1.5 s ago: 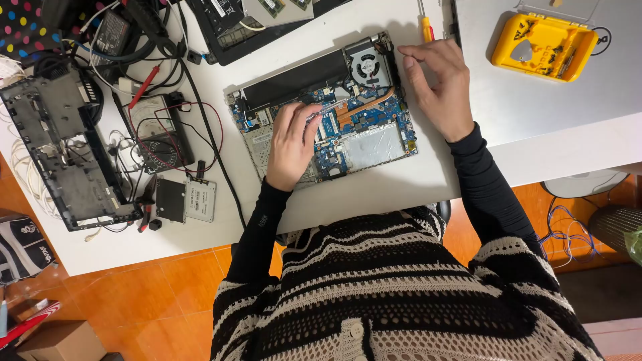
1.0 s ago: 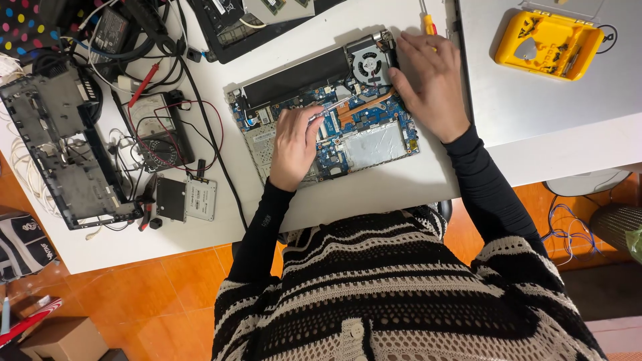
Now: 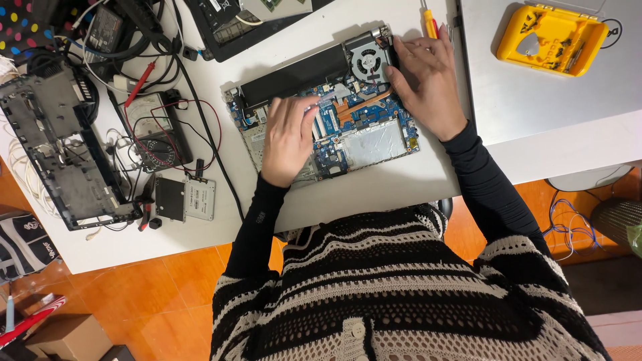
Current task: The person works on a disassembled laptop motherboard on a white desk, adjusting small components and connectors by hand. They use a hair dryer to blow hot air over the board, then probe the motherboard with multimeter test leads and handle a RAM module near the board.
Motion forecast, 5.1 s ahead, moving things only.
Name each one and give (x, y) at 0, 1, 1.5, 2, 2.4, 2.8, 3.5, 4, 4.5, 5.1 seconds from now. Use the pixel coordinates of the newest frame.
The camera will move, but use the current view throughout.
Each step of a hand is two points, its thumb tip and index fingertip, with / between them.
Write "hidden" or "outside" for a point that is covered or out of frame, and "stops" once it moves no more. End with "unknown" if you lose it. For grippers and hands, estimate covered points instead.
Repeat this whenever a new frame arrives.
clear-handled tester screwdriver: (325, 98) (331, 86) (330, 89) (327, 102) (328, 102) (329, 101) (329, 92) (332, 86) (334, 88) (370, 101)
left hand: (315, 110)/(312, 101) (314, 97)/(318, 89) (314, 98)/(318, 89) (314, 111)/(314, 102) (319, 110)/(316, 103) (319, 111)/(317, 102) (317, 105)/(315, 98) (319, 99)/(319, 90) (317, 98)/(320, 90) (374, 110)/(370, 87)
right hand: (388, 70)/(395, 38) (387, 69)/(395, 38) (386, 69)/(395, 37) (388, 68)/(396, 37) (388, 68)/(396, 37) (388, 68)/(396, 36) (386, 68)/(395, 37) (388, 68)/(395, 37) (390, 68)/(398, 36) (386, 104)/(385, 85)

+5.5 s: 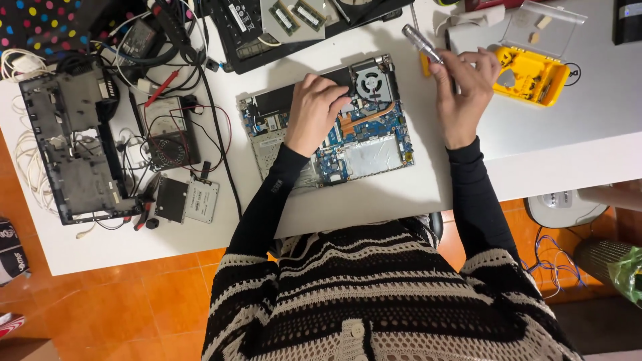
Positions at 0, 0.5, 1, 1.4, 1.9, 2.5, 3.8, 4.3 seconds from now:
clear-handled tester screwdriver: (423, 46) (421, 52) (421, 48) (405, 56) (402, 57) (403, 80) (398, 80) (385, 81)
left hand: (349, 100)/(344, 90) (353, 101)/(350, 100) (357, 104)/(357, 95) (359, 105)/(364, 95) (345, 114)/(361, 105) (345, 121)/(365, 111) (344, 120)/(348, 109) (344, 123)/(354, 110)
right hand: (429, 66)/(437, 52) (427, 69)/(437, 58) (426, 67)/(433, 58) (415, 74)/(423, 67) (413, 78)/(419, 69) (411, 85)/(416, 76) (424, 94)/(426, 83) (369, 120)/(375, 115)

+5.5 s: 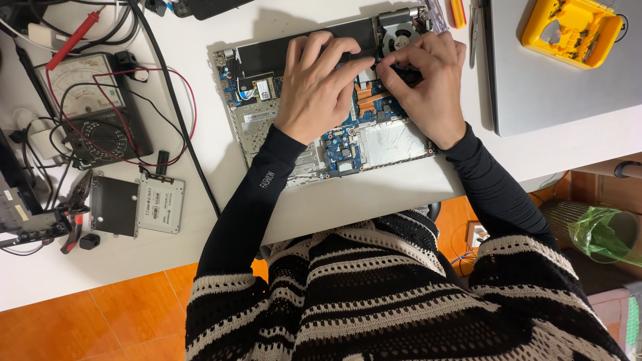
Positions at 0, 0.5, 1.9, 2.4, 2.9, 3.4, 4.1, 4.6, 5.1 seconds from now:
left hand: (345, 77)/(366, 60) (351, 76)/(361, 54) (358, 81)/(374, 50) (360, 80)/(376, 47) (243, 45)/(251, 7) (224, 57)/(228, 27) (122, 57)/(165, 4) (132, 56)/(181, 18) (161, 57)/(200, 20)
right hand: (385, 72)/(389, 66) (380, 72)/(387, 66) (408, 55)/(408, 33) (409, 56)/(401, 37) (395, 69)/(389, 50) (386, 74)/(379, 52) (468, 14)/(444, 24) (443, 25)/(435, 43) (443, 24)/(433, 40)

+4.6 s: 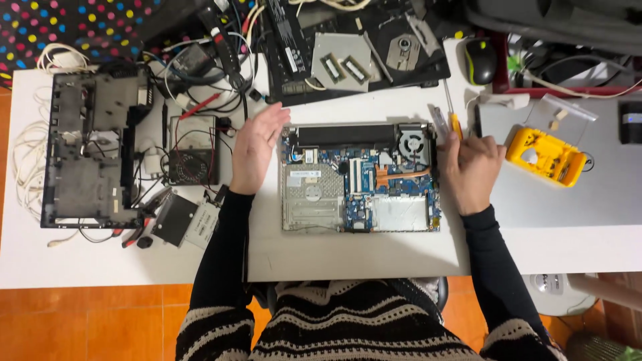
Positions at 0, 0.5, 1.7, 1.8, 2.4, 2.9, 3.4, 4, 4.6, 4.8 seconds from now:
left hand: (246, 119)/(279, 105) (262, 123)/(290, 107) (322, 167)/(321, 141) (324, 171)/(325, 145) (329, 169)/(327, 151) (324, 151)/(313, 120) (303, 132)/(301, 114) (302, 133)/(302, 116) (300, 132)/(300, 115) (298, 131)/(296, 113)
right hand: (451, 135)/(447, 146) (451, 135)/(445, 144) (446, 137)/(439, 141) (447, 136)/(440, 141) (449, 138)/(440, 143) (500, 131)/(496, 123) (469, 140)/(476, 144) (458, 143)/(469, 140) (457, 152)/(466, 151) (459, 153)/(467, 151)

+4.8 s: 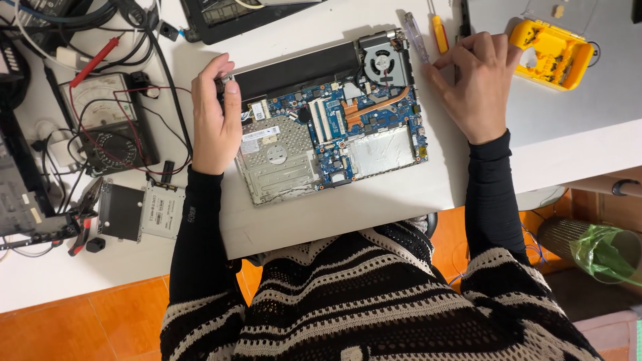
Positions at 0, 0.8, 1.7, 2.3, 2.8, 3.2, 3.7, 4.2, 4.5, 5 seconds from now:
black hair dryer: outside outside outside outside outside outside (360, 32) (284, 46) (246, 48) (227, 40)
left hand: (233, 84)/(225, 59) (285, 125)/(276, 102) (258, 97)/(236, 65) (93, 55)/(78, 34) (70, 68)/(57, 39) (154, 61)/(134, 29) (138, 64)/(160, 20) (134, 57)/(162, 15) (128, 55)/(168, 20) (128, 48)/(166, 35)
right hand: (435, 78)/(444, 73) (436, 76)/(445, 70) outside outside outside outside/(372, 17) (372, 119)/(389, 90) (331, 114)/(332, 87) (314, 108)/(302, 65) (301, 100)/(284, 57)

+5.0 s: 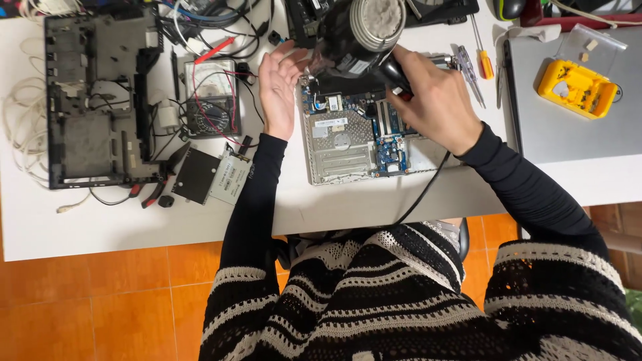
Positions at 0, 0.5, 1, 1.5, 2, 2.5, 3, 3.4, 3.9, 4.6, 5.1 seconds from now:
black hair dryer: (358, 40) (363, 69) (420, 78) (458, 80) (459, 83) (494, 74) (540, 67) (534, 69) (563, 47) (584, 77) (561, 111)
left hand: (263, 57)/(286, 56) (262, 52)/(294, 40) (263, 53)/(295, 39) (265, 53)/(297, 41) (266, 52)/(298, 41) (265, 52)/(297, 42) (267, 51)/(299, 41) (267, 50)/(298, 39) (270, 48)/(300, 39) (265, 48)/(296, 38) (263, 49)/(293, 40)
right hand: (393, 91)/(397, 51) (407, 113)/(406, 75) (441, 132)/(450, 100) (461, 134)/(478, 112) (459, 136)/(477, 114) (484, 127)/(505, 125) (510, 126)/(530, 123) (512, 125)/(530, 121) (533, 110)/(556, 95) (546, 136)/(564, 134) (531, 161)/(546, 171)

